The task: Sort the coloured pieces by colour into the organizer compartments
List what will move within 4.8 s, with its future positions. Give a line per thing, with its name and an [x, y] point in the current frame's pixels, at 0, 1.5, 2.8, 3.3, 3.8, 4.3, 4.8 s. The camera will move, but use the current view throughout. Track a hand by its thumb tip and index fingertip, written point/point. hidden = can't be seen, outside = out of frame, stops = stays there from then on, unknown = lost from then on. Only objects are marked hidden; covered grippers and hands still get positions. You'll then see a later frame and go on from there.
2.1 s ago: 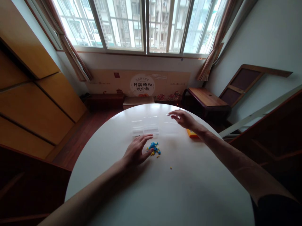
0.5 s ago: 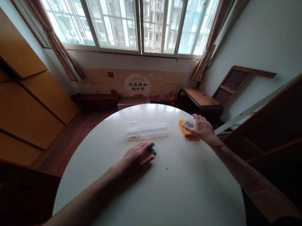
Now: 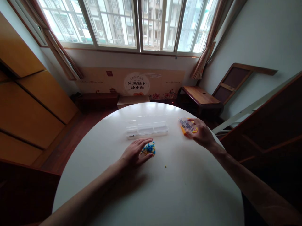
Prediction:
small clear hinged box: [188, 126] [151, 142] [158, 141] [158, 137] [173, 121] stops
left hand: [150, 155]/[153, 142] [153, 147]/[150, 136] [155, 151]/[158, 136] [154, 150]/[153, 133] [151, 147]/[153, 134] [151, 149]/[152, 135] [149, 145]/[150, 134]
right hand: [186, 129]/[187, 121] [159, 145]/[152, 137] [167, 137]/[165, 134] [170, 131]/[169, 128] [175, 115]/[172, 116] [175, 112]/[172, 113] [173, 114]/[170, 114]

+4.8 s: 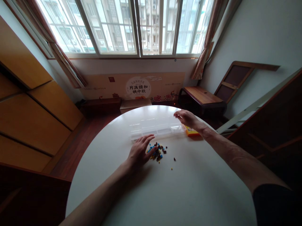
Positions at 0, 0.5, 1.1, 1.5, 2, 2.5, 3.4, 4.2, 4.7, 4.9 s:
orange hinged plastic box: [192, 131] [192, 131] [192, 131] [192, 131] [192, 131] [193, 126] [192, 143] [159, 150] [162, 149] [165, 149]
left hand: [155, 147]/[156, 137] [152, 143]/[150, 136] [151, 143]/[148, 137] [153, 144]/[149, 136] [153, 144]/[149, 135] [154, 143]/[151, 135] [165, 157]/[162, 139] [153, 155]/[152, 135] [150, 157]/[154, 132] [151, 159]/[159, 134]
right hand: [176, 116]/[174, 117] [176, 117]/[174, 117] [176, 117]/[174, 117] [176, 116]/[173, 116] [176, 119]/[174, 114] [189, 131]/[192, 121] [195, 155]/[190, 137] [167, 157]/[157, 143] [173, 147]/[165, 144] [173, 145]/[166, 144]

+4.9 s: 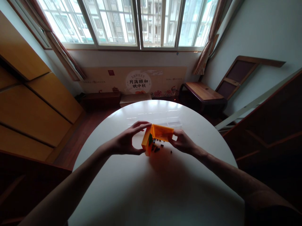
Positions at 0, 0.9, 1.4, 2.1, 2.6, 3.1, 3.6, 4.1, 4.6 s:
orange hinged plastic box: [155, 136] [159, 135] [153, 132] [200, 122] [195, 120] [189, 118] [189, 119] [186, 120] [186, 120]
left hand: [145, 149]/[154, 125] [148, 150]/[164, 128] [142, 147]/[156, 122] [157, 141]/[154, 124] [150, 141]/[150, 133] [149, 142]/[149, 134] [150, 142]/[150, 134] [144, 133]/[142, 127] [145, 135]/[141, 127]
right hand: [168, 138]/[162, 136] [168, 135]/[164, 132] [168, 130]/[166, 129] [211, 106]/[211, 105] [193, 106]/[196, 107] [187, 106]/[189, 104] [187, 110]/[190, 105] [187, 126]/[185, 118] [181, 130]/[179, 123]

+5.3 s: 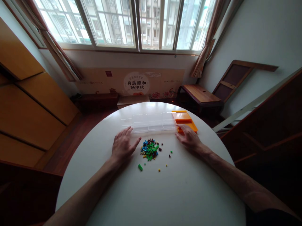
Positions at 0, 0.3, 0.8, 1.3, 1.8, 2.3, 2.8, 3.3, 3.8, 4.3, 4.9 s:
pile of small coloured pieces: [150, 149] [150, 149] [151, 151] [144, 154] [129, 159] [115, 167] [94, 178] [114, 165] stops
left hand: [139, 138]/[134, 128] [145, 145]/[142, 130] [151, 168]/[153, 139] [125, 168]/[128, 144] [102, 165]/[105, 150] [87, 160]/[91, 150] [87, 161]/[92, 151] [141, 158]/[141, 145] [162, 161]/[157, 141] unknown
right hand: [177, 134]/[176, 126] [177, 142]/[175, 130] [159, 176]/[158, 142] [137, 178]/[140, 142] [122, 165]/[123, 149] [91, 178]/[90, 163] [101, 177]/[102, 157] [170, 159]/[166, 142] [166, 158]/[166, 140] stops

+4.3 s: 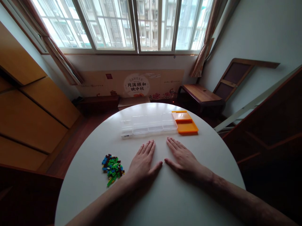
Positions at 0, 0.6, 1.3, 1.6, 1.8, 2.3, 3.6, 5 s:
pile of small coloured pieces: [113, 169] [113, 169] [113, 169] [113, 169] [116, 172] [139, 159] [157, 149] [158, 149]
right hand: [166, 160]/[165, 141] [166, 159]/[165, 141] [168, 160]/[167, 139] [167, 163]/[167, 139] [167, 163]/[166, 140] [167, 161]/[167, 141] [165, 151]/[163, 138] [162, 145]/[161, 143]

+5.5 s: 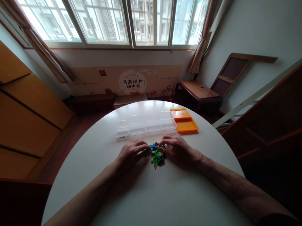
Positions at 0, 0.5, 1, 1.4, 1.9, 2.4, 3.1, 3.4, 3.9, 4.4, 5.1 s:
left hand: [150, 150]/[151, 151] [149, 146]/[149, 145] [147, 143]/[148, 142] [145, 141]/[146, 141] [146, 142]/[146, 141] [145, 141]/[146, 141] [145, 141]/[145, 141] [145, 141]/[146, 141] [149, 144]/[149, 143] [154, 148]/[155, 147] [152, 146]/[152, 145]
right hand: [161, 149]/[160, 148] [162, 147]/[161, 149] [164, 144]/[161, 142] [162, 143]/[158, 130] [162, 144]/[159, 132] [163, 144]/[159, 131] [162, 144]/[159, 131] [163, 144]/[159, 131] [161, 146]/[156, 140] [159, 148]/[159, 147] [164, 142]/[163, 142]

